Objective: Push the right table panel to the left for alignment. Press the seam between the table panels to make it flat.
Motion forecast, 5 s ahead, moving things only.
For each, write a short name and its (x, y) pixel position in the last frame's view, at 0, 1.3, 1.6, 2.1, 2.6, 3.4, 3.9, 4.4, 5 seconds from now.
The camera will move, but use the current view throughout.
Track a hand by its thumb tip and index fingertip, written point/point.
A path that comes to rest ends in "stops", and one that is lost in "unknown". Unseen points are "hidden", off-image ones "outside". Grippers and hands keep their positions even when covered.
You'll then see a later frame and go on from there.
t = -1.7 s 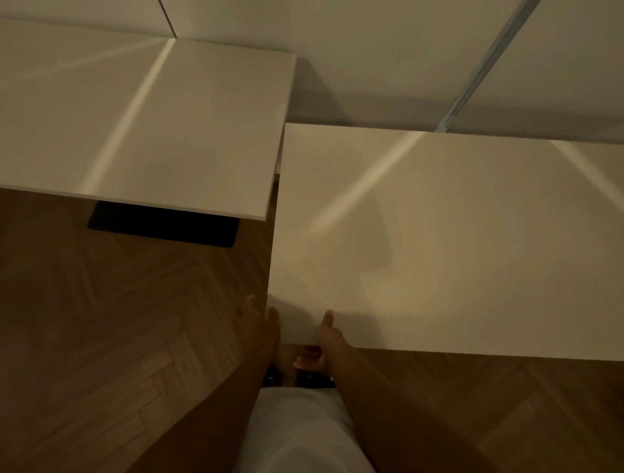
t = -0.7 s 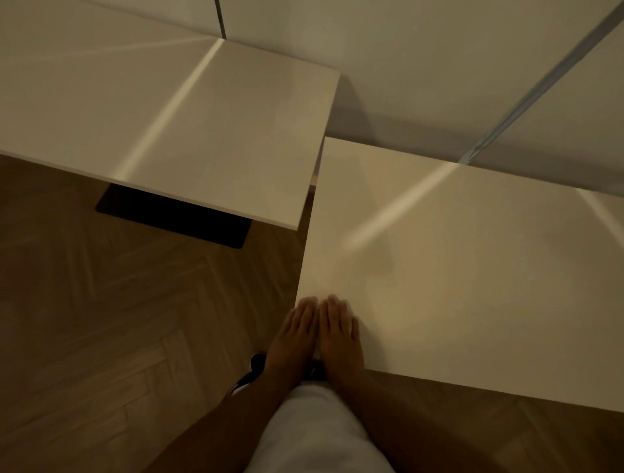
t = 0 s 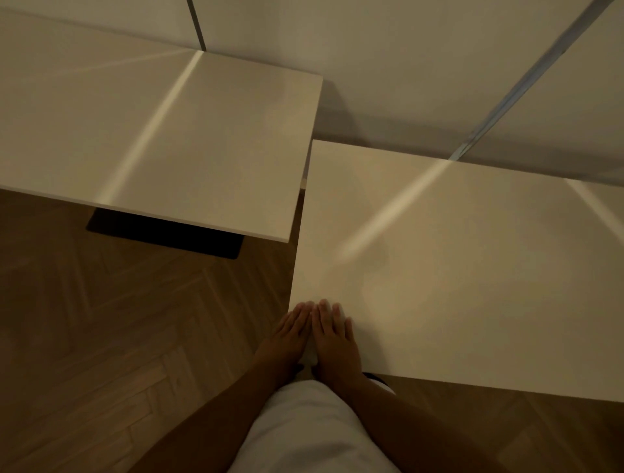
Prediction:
white rectangular table with black base: (517, 271) (525, 260) (523, 260) (511, 252) (497, 242) (497, 249) (512, 253) stops
left hand: (303, 372)/(311, 307) (296, 305)/(283, 318) (304, 315)/(313, 329) (294, 299)/(314, 318) (292, 289)/(311, 311) (292, 286)/(301, 306) (323, 323)/(309, 303) (409, 356)/(412, 333) (546, 395)/(550, 360)
right hand: (311, 379)/(319, 318) (354, 314)/(350, 319) (350, 325)/(333, 344) (345, 308)/(335, 329) (342, 299)/(340, 332) (340, 288)/(335, 327) (346, 334)/(345, 352) (430, 386)/(450, 373) (560, 401)/(586, 372)

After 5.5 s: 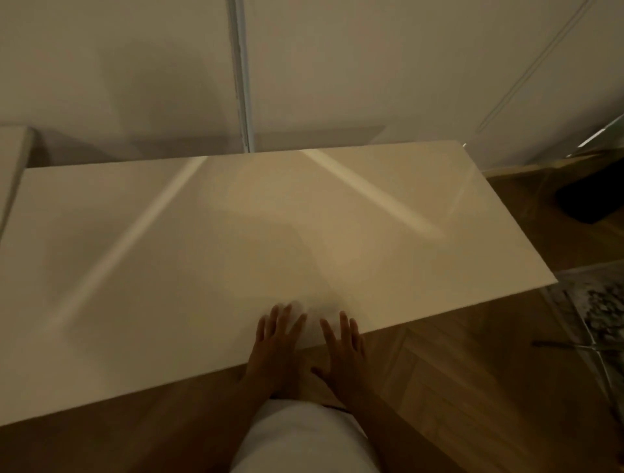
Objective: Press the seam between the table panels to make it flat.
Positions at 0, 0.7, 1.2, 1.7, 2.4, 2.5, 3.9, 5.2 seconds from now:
white rectangular table with black base: (278, 242) (282, 237) (288, 238) (289, 235) (289, 239) (290, 237) (289, 236) (284, 220)
left hand: (302, 371)/(301, 317) (299, 354)/(298, 297) (307, 361)/(295, 301) (304, 352)/(299, 296) (301, 349)/(303, 295) (311, 341)/(301, 293) (274, 148)/(265, 139) (273, 143)/(261, 159)
right hand: (304, 371)/(322, 320) (314, 346)/(310, 295) (314, 342)/(308, 293) (320, 345)/(308, 293) (318, 348)/(310, 294) (316, 342)/(313, 294) (291, 148)/(294, 142) (279, 139)/(287, 155)

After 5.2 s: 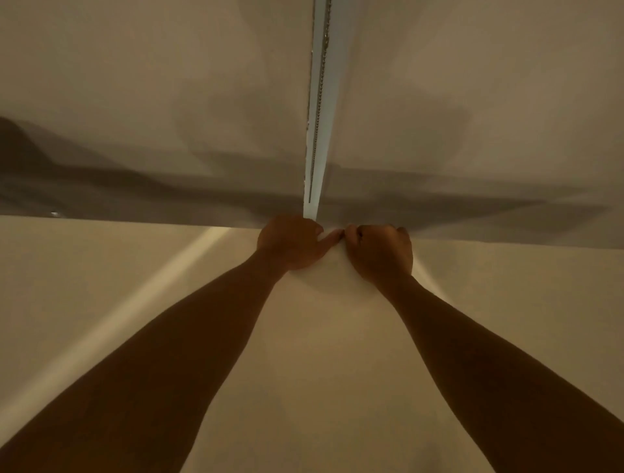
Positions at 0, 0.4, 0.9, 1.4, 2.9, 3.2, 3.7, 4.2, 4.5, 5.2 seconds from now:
white rectangular table with black base: (317, 395) (324, 392) (320, 379) (316, 369) (260, 442) (260, 442) outside outside outside (192, 471)
left hand: (344, 234)/(316, 241) (344, 230)/(315, 237) (348, 221)/(315, 235) (343, 213)/(313, 224) outside outside outside outside outside outside
right hand: (357, 226)/(363, 252) (357, 223)/(363, 249) (360, 214)/(365, 237) (356, 206)/(362, 227) outside outside outside outside outside outside

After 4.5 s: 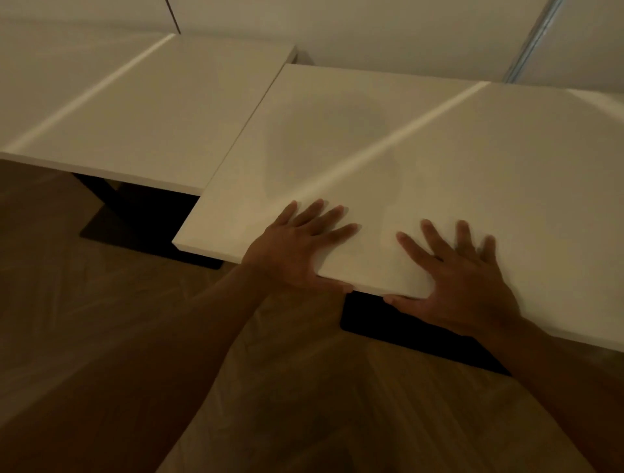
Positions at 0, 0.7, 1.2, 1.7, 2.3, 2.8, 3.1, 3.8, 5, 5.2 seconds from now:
white rectangular table with black base: (507, 190) (511, 184) (507, 180) (540, 193) outside outside outside outside outside outside
left hand: (346, 285)/(354, 220) (348, 267)/(355, 210) (347, 263)/(355, 206) (392, 286)/(396, 221) outside outside outside outside outside outside
right hand: (387, 299)/(402, 236) (391, 280)/(407, 223) (388, 278)/(405, 226) (405, 278)/(417, 226) outside outside outside outside outside outside

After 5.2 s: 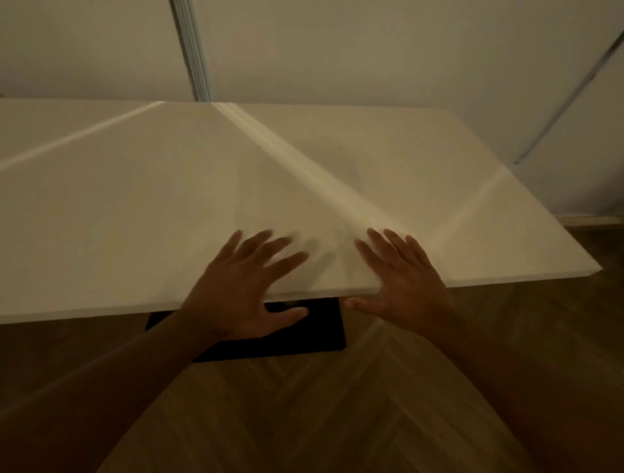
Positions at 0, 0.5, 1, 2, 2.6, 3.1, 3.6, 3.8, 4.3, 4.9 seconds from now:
white rectangular table with black base: (200, 185) (268, 192) (283, 188) (209, 182) (90, 193) (77, 187) (75, 198) (77, 196) (65, 189) outside
left hand: (303, 314)/(306, 252) (419, 286)/(389, 232) (422, 273)/(393, 221) (358, 269)/(340, 228) (51, 309)/(50, 244) (51, 309)/(51, 242) (51, 309)/(51, 248) (50, 303)/(50, 244) (43, 291)/(45, 236) outside
right hand: (346, 298)/(358, 239) (444, 289)/(435, 236) (444, 276)/(434, 230) (351, 278)/(348, 243) (55, 315)/(65, 260) (44, 310)/(71, 250) (45, 310)/(69, 245) (43, 304)/(69, 242) (37, 292)/(65, 233) outside

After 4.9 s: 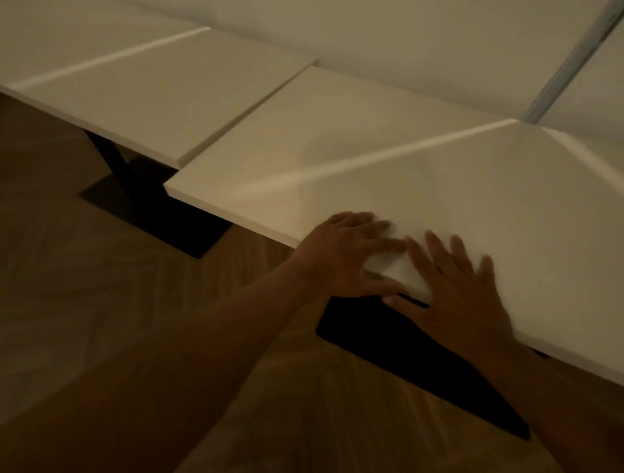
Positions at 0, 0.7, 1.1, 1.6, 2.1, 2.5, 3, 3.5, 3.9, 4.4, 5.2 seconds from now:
white rectangular table with black base: (492, 215) (426, 172) (421, 171) (413, 156) (413, 156) (402, 154) (360, 144) (310, 122) (299, 130) (296, 132) (320, 135)
left hand: (399, 285)/(403, 239) (273, 235)/(281, 175) (270, 232)/(280, 174) (268, 217)/(277, 164) (269, 216)/(279, 162) (269, 212)/(279, 163) (239, 196)/(258, 159) (175, 175)/(196, 122) (177, 171)/(197, 123) (182, 171)/(196, 125) (185, 171)/(201, 126)
right hand: (391, 290)/(411, 238) (267, 246)/(268, 189) (265, 244)/(269, 189) (267, 232)/(271, 181) (265, 227)/(272, 178) (257, 213)/(273, 180) (232, 196)/(272, 166) (174, 173)/(212, 131) (178, 175)/(211, 134) (183, 176)/(208, 130) (190, 177)/(213, 133)

